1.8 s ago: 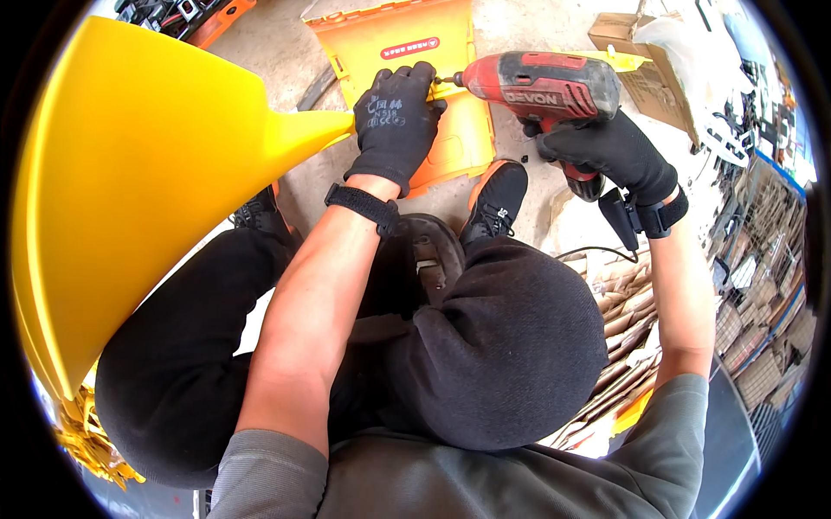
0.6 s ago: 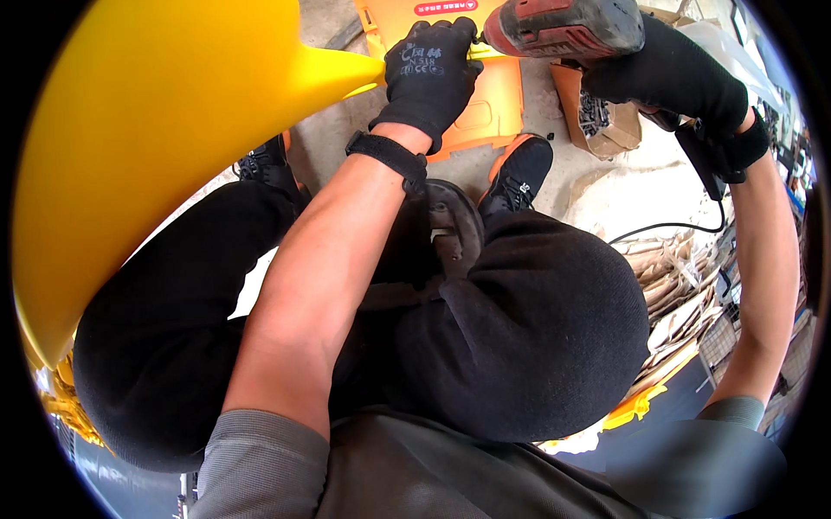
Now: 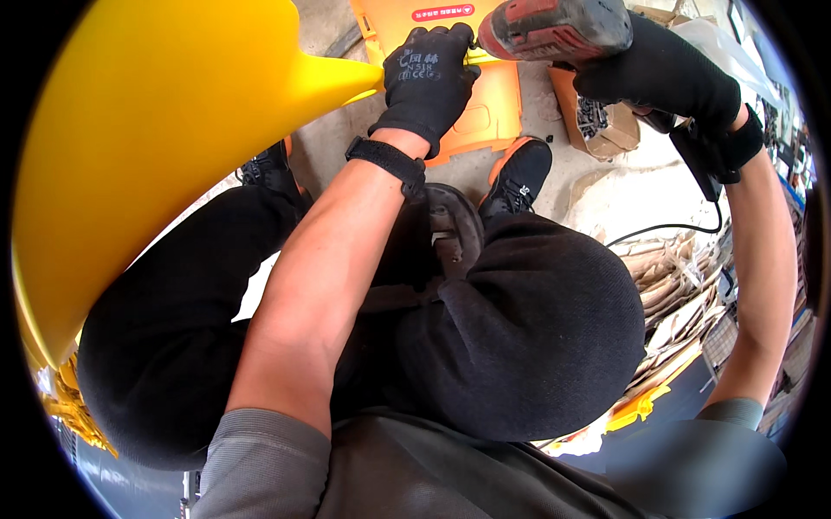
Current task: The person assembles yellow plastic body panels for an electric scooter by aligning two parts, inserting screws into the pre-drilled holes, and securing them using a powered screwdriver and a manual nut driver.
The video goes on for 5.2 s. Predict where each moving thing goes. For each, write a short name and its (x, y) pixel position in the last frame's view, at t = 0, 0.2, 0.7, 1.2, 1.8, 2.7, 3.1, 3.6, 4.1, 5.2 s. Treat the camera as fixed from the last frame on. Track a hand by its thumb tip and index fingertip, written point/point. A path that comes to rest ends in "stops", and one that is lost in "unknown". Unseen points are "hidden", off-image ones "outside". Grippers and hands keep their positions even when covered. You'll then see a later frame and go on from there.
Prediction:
yellow plastic scooter body panel: (234, 101) (229, 98) (278, 109) (539, 23) (574, 46) (611, 89) (623, 125) (594, 104) (606, 143) (385, 172)
red cordless impact driver: (558, 32) (564, 30) (661, 216) (540, 221) (528, 214) hidden hidden hidden hidden hidden
left hand: (472, 67)/(468, 39) (471, 60)/(467, 32) (500, 59)/(481, 20) outside outside (675, 53)/(605, 27) (696, 108)/(625, 26) outside/(604, 3) (642, 76)/(609, 25) (714, 266)/(716, 120)
right hand: (593, 86)/(571, 50) (597, 83)/(579, 48) (625, 230)/(640, 211) (521, 232)/(540, 230) (505, 229)/(530, 225) (724, 177)/(715, 141) (675, 177)/(667, 180) (674, 184)/(667, 193) (683, 178)/(685, 193) (807, 252)/(792, 172)

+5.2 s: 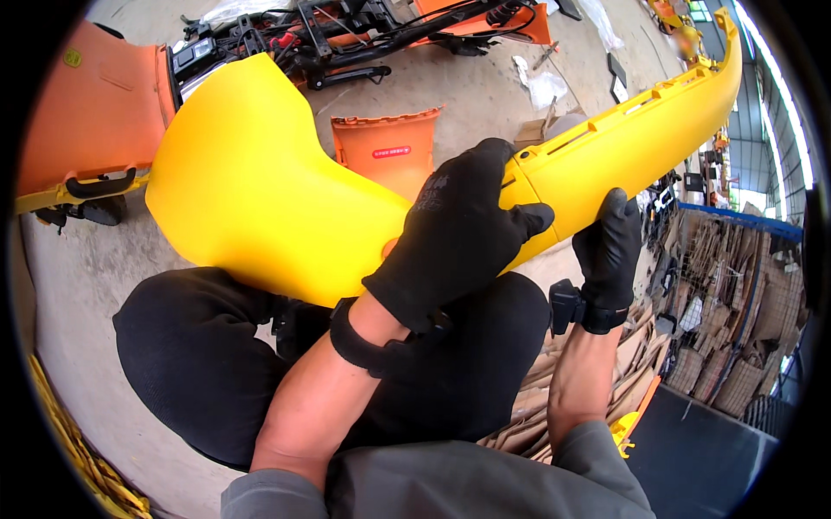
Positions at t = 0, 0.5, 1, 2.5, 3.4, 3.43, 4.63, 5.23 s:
yellow plastic scooter body panel: (377, 221) (523, 191) (522, 215) (453, 181) (451, 184) (451, 184) (457, 154) (468, 167)
left hand: (537, 214)/(513, 160) (549, 209)/(524, 167) (529, 194)/(518, 153) (464, 161)/(455, 144) (461, 162)/(447, 147) (461, 162)/(448, 148) (469, 127)/(456, 125) (482, 155)/(463, 130)
right hand: (621, 188)/(599, 163) (597, 189)/(576, 178) (580, 195)/(556, 169) (517, 226)/(513, 220) (473, 203)/(474, 200) (474, 202)/(475, 200) (519, 220)/(504, 207) (506, 222)/(491, 215)

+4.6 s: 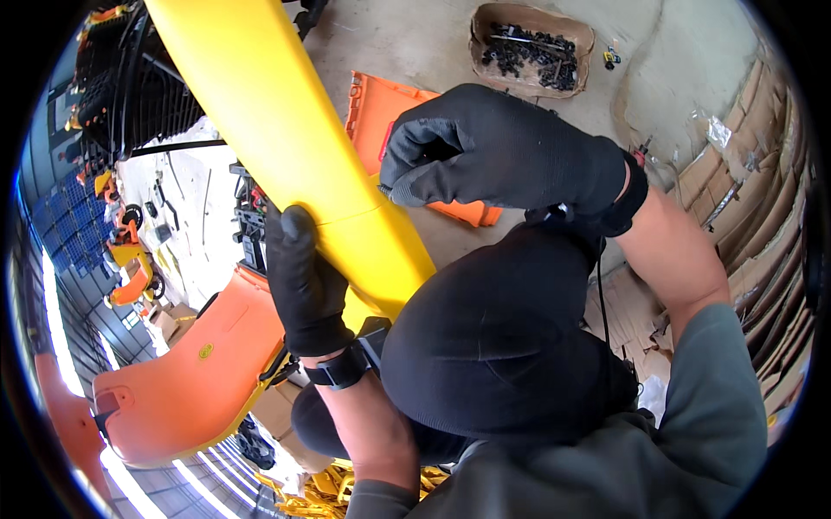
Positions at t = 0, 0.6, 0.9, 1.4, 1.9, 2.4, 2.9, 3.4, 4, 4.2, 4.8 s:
yellow plastic scooter body panel: (325, 195) (330, 204) (341, 209) (347, 209) (354, 204) (354, 201) (334, 187) (354, 191) (296, 213) (300, 217) (312, 217)
red cordless impact driver: (639, 156) (639, 156) (639, 156) (639, 156) (639, 156) (639, 156) (639, 156) (628, 195) outside (489, 463) (459, 393)
small dark screw: hidden (393, 196) (398, 194) (399, 194) (405, 187) (402, 186) (389, 177) (413, 174) (340, 173) (338, 177) (362, 166)
left hand: (275, 212)/(299, 176) (295, 223)/(301, 178) (296, 219)/(301, 175) (294, 218)/(305, 171) (306, 211)/(308, 172) (303, 210)/(305, 165) (283, 211)/(296, 178) (308, 201)/(314, 160) (248, 230)/(257, 180) (249, 233)/(256, 187) (254, 232)/(262, 184)
right hand: (410, 193)/(404, 176) (413, 201)/(412, 191) (414, 197)/(414, 189) (423, 193)/(418, 186) (426, 184)/(419, 191) (420, 177)/(419, 196) (665, 177)/(670, 174) (622, 205)/(640, 181) (654, 266)/(623, 196) (589, 284)/(560, 219) (585, 260)/(543, 197)

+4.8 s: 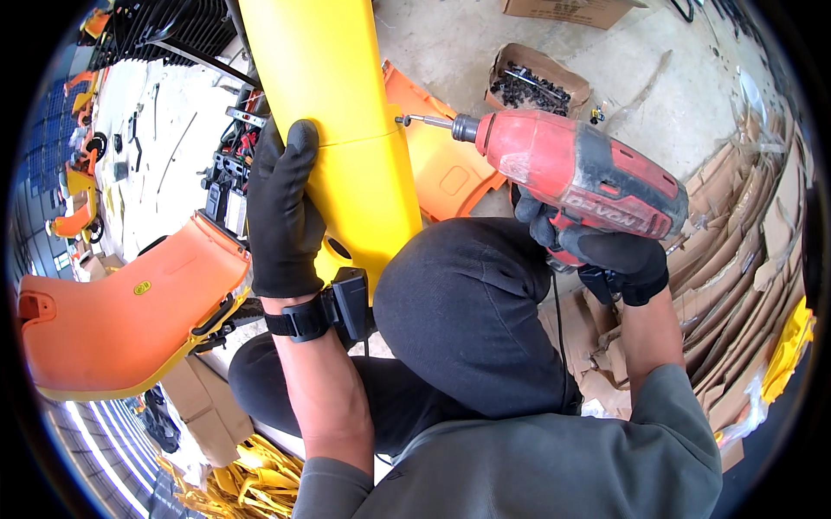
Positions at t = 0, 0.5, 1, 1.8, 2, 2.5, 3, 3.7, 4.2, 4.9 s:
yellow plastic scooter body panel: (351, 140) (357, 141) (358, 143) (362, 147) (364, 147) (367, 147) (373, 150) (380, 152) (388, 150) (392, 146)
red cordless impact driver: (578, 175) (576, 177) (571, 177) (555, 203) (558, 209) (566, 200) (563, 197) (567, 194) (573, 197) (625, 205)
small dark screw: (403, 119) (407, 123) (408, 123) (416, 124) (415, 123) (417, 123) (422, 127) (429, 131) (435, 133) hidden
left hand: (300, 128)/(311, 99) (307, 126)/(316, 99) (308, 127)/(322, 101) (312, 128)/(325, 100) (312, 130)/(326, 101) (317, 127)/(325, 99) (330, 133)/(333, 101) (339, 136)/(343, 101) (349, 130)/(354, 103) (409, 167)/(390, 114)
right hand: (569, 232)/(538, 186) (565, 246)/(540, 187) (561, 240)/(535, 185) (591, 196)/(571, 138) (590, 177)/(566, 127) (588, 186)/(563, 140) (588, 190)/(562, 141) (590, 184)/(568, 139) (595, 180)/(573, 140) (628, 218)/(636, 217)

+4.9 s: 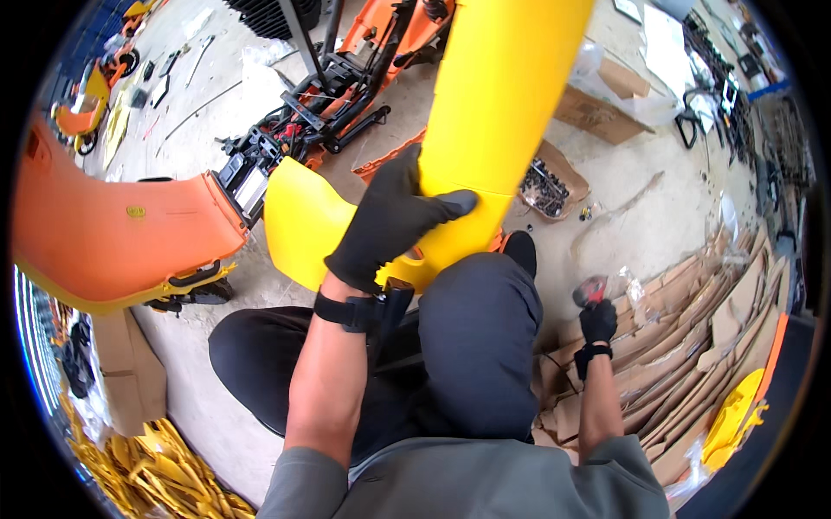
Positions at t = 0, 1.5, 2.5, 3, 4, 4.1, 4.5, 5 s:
yellow plastic scooter body panel: (461, 182) (561, 206) (547, 222) (540, 217) (538, 226) (538, 228) (536, 225) (543, 211)
red cordless impact driver: (591, 292) (559, 364) stops
left hand: (474, 199)/(463, 159) (558, 224)/(565, 171) (537, 214)/(548, 211) (542, 221)/(543, 212) (531, 258)/(521, 233) (531, 259)/(520, 234) (530, 259)/(517, 233) (515, 241)/(501, 209)
right hand: (590, 304)/(598, 305) (693, 194)/(659, 132) (650, 195)/(598, 150) (651, 194)/(614, 158) (647, 199)/(612, 174) (645, 200)/(610, 175) (645, 199)/(599, 160) (636, 190)/(596, 149)

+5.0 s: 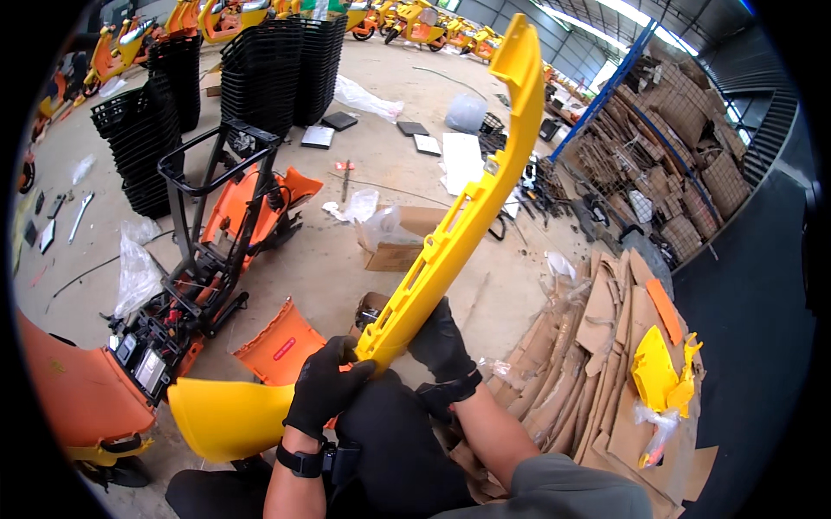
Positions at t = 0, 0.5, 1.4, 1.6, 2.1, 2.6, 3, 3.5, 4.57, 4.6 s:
yellow plastic scooter body panel: (383, 340) (381, 345) (373, 348) (372, 349) (363, 349) (350, 321) (354, 321) (356, 349) (296, 341) (293, 343)
left hand: (371, 366)/(354, 349) (366, 381)/(350, 362) (363, 380)/(345, 377) (362, 380)/(343, 378) (354, 377)/(341, 371) (348, 355)/(333, 350) (346, 351)/(332, 341) (284, 330)/(265, 316) (210, 368)/(215, 353) (213, 368)/(217, 352)
right hand: (442, 298)/(406, 285) (428, 299)/(399, 290) (421, 302)/(397, 290) (421, 304)/(397, 292) (416, 303)/(390, 298) (369, 359)/(361, 321) (373, 332)/(360, 314) (412, 309)/(387, 299) (411, 228)/(390, 230) (411, 230)/(393, 232)

